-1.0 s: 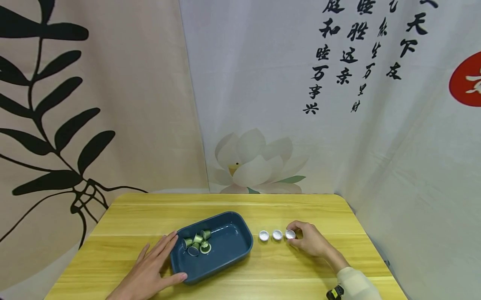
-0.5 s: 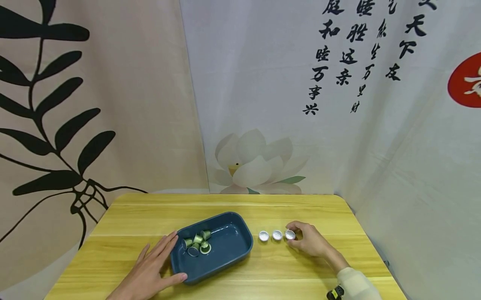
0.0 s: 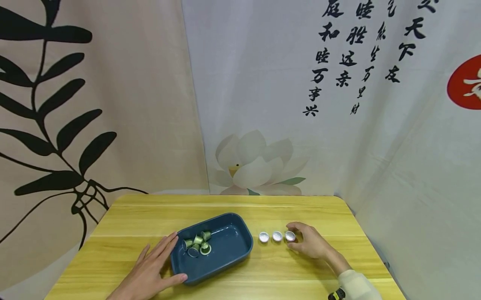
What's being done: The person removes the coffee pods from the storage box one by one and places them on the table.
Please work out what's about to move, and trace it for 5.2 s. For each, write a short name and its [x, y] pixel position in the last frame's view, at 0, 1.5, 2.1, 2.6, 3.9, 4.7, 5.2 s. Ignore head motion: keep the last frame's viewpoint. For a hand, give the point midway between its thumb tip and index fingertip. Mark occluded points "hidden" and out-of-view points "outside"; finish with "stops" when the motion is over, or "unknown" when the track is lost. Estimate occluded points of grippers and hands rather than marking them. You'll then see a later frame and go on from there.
right hand: [282, 235] [258, 224] [238, 228] [220, 231] [197, 250] [201, 254] [205, 246]

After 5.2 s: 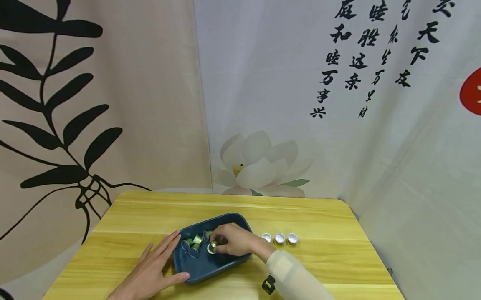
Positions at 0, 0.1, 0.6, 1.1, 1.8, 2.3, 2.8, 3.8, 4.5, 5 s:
green coffee pod with silver lid: [213, 247] [214, 245] [224, 237] [234, 232] [247, 231] [254, 230] [260, 230] [278, 227] [297, 229] [306, 232]
right hand: [208, 245] [210, 244] [220, 236] [227, 232] [238, 233] [246, 230] [253, 230] [268, 227] [288, 229] [297, 231]

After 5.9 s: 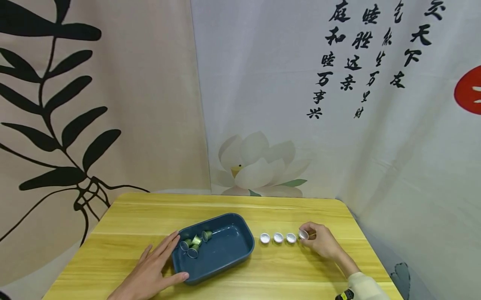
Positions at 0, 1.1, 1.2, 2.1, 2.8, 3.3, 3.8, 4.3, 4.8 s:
right hand: [295, 237] [293, 237] [293, 237] [293, 235] [293, 229] [290, 221] [275, 219] [257, 219] [242, 222]

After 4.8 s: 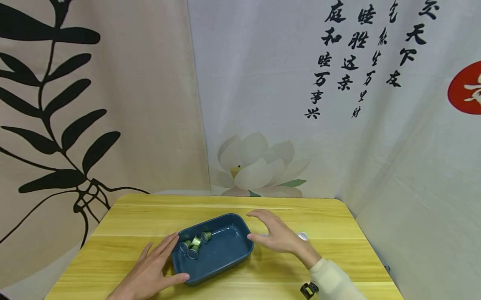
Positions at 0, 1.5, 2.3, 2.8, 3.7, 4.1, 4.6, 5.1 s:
green coffee pod with silver lid: [206, 237] [206, 237] [207, 240] [211, 245] [213, 247] [216, 241] [227, 233] [240, 226]
right hand: [242, 225] [206, 236] [200, 242] [203, 247] [205, 249] [209, 243] [220, 236] [233, 230]

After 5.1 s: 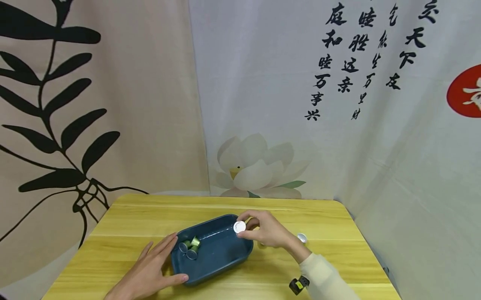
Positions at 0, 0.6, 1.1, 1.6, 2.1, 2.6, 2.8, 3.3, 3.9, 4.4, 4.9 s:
green coffee pod with silver lid: [240, 227] [259, 230] [267, 237] [269, 245] [268, 251] stops
right hand: [233, 230] [252, 232] [260, 239] [262, 247] [261, 253] stops

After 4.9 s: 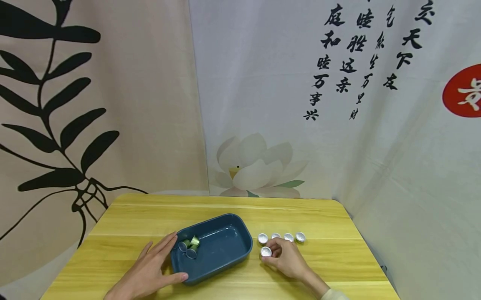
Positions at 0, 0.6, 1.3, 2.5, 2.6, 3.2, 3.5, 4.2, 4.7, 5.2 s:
right hand: [259, 253] [263, 255] [264, 238] [222, 230] [219, 230] [201, 234] [195, 240] [186, 254] [187, 260] [188, 260]

